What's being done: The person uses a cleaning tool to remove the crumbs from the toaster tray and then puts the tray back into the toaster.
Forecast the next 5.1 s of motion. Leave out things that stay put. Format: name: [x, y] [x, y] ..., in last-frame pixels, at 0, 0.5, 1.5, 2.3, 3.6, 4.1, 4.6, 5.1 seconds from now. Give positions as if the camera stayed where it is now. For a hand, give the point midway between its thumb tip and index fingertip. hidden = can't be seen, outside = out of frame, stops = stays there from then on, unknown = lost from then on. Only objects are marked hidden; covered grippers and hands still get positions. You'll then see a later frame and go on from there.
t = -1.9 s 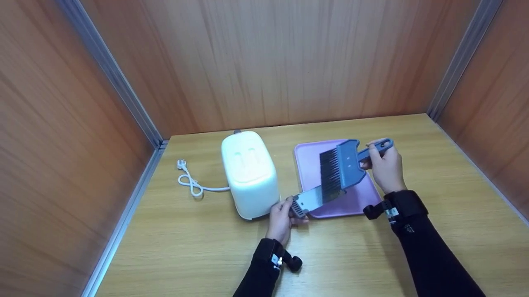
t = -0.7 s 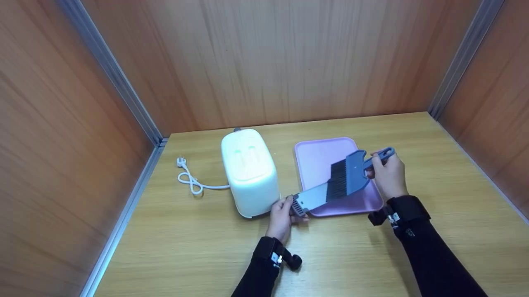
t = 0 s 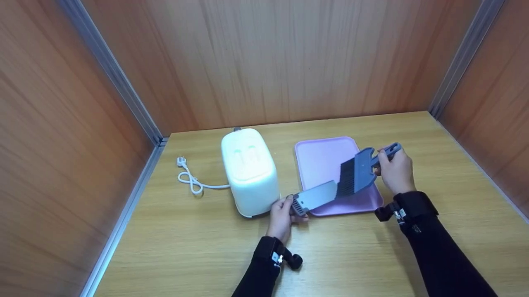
blue hand brush with black bristles: [363, 171] [366, 170] [374, 164] [332, 172] [343, 174] [351, 170] [356, 171] [361, 169]
right hand: [377, 151] [382, 150] [393, 144] [353, 158] [357, 154] [365, 150] [369, 150] [375, 149]

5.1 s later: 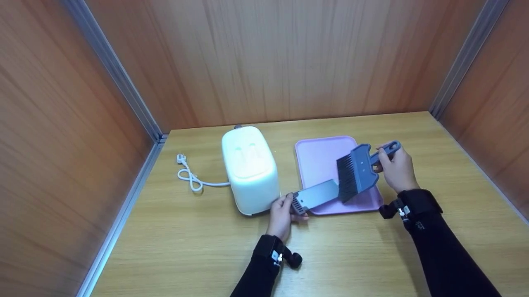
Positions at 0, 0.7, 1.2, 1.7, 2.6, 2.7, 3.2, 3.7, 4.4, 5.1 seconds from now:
blue hand brush with black bristles: [362, 168] [369, 161] [357, 162] [364, 163] [374, 169] [375, 168] [365, 159] [332, 173] [349, 171] [359, 166]
metal toaster crumb tray: [317, 195] [319, 193] [318, 194] [319, 194] [318, 194] [319, 194] [318, 194] [303, 199] [315, 196] [318, 195]
right hand: [376, 148] [385, 141] [377, 145] [382, 150] [391, 151] [392, 150] [385, 145] [350, 156] [364, 154] [371, 152]

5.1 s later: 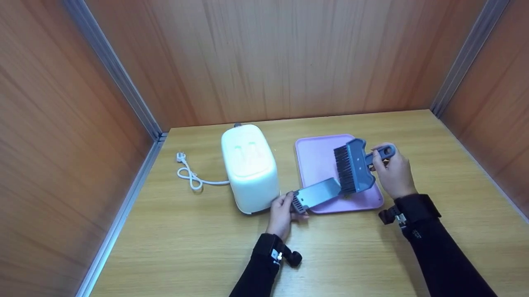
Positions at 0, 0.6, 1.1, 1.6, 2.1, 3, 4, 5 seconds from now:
blue hand brush with black bristles: [359, 165] [361, 165] [363, 159] [349, 161] [359, 165] [373, 166] [353, 166] [340, 177]
metal toaster crumb tray: [317, 194] [318, 193] [319, 193] [318, 194] [317, 194] [318, 193] [315, 195] [304, 198]
right hand: [371, 151] [374, 151] [379, 147] [374, 148] [381, 154] [390, 153] [374, 151] [359, 162]

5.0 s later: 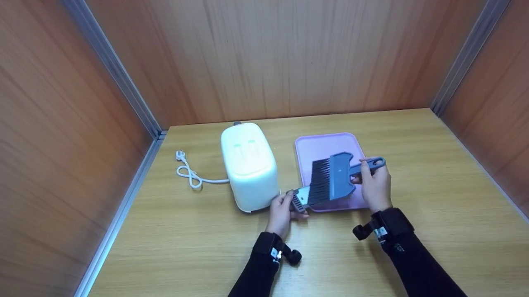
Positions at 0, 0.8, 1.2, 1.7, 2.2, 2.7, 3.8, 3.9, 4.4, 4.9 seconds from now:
blue hand brush with black bristles: [340, 176] [359, 170] [364, 168] [368, 164] [366, 160] [366, 164] [366, 156] [367, 158] [369, 166] [375, 163]
metal toaster crumb tray: [304, 196] [317, 193] stops
right hand: [359, 161] [376, 154] [380, 153] [385, 151] [385, 147] [382, 152] [385, 149] [385, 150] [386, 156] [391, 152]

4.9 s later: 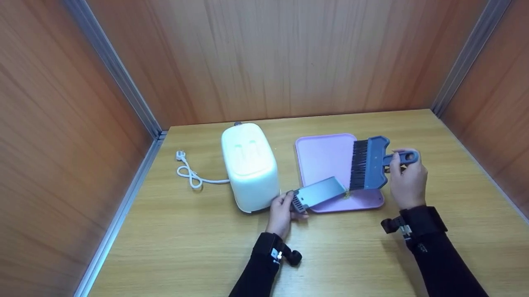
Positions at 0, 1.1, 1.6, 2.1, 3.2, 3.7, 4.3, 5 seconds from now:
blue hand brush with black bristles: [375, 163] [368, 166] [375, 161] [391, 156] [421, 158] [415, 169] [413, 174] [410, 178]
right hand: [392, 153] [384, 156] [395, 153] [421, 151] [439, 167] [431, 177] [428, 183] [419, 194]

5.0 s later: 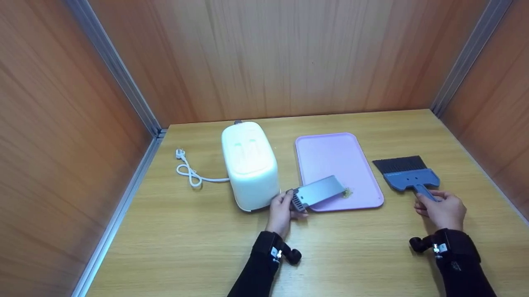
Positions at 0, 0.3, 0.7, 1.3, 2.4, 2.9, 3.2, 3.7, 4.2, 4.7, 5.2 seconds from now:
metal toaster crumb tray: [319, 191] [319, 191] [319, 191] [319, 191] [319, 191] [319, 191] [318, 189] [322, 185] [324, 185] [326, 188] [332, 187]
left hand: [293, 192] [293, 192] [292, 192] [293, 192] [293, 191] [292, 193] [291, 193] [302, 197] [311, 203] [315, 207] [301, 207]
right hand: [419, 193] [418, 195] [418, 199] [417, 201] [417, 197] [401, 193] [373, 197] [333, 209] [323, 206] [324, 209] [332, 209]

